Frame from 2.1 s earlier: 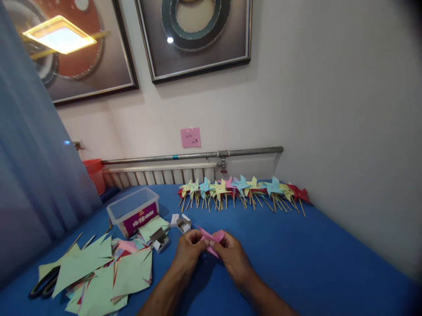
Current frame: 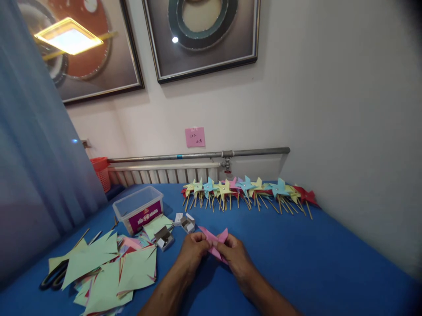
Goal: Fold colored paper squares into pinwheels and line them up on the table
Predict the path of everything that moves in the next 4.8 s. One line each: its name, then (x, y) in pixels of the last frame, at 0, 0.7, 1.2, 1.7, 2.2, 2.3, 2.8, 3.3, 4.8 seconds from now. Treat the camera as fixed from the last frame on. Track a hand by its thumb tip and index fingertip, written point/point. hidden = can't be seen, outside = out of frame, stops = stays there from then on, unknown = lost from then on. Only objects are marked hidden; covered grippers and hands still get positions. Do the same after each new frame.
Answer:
pink paper pinwheel: (214, 242) (215, 241) (216, 244) (217, 241) (225, 236) (225, 235) (228, 231) (228, 231) (234, 228)
thin wooden stick: hidden hidden hidden hidden (209, 227) (212, 231) (214, 241) (213, 241) (220, 242)
right hand: (210, 239)/(213, 242) (212, 241)/(215, 242) (213, 242)/(218, 245) (214, 238)/(218, 241) (219, 233)/(223, 234) (220, 232)/(224, 232) (225, 229)/(228, 229) (224, 230)/(225, 231) (229, 225)/(233, 229)

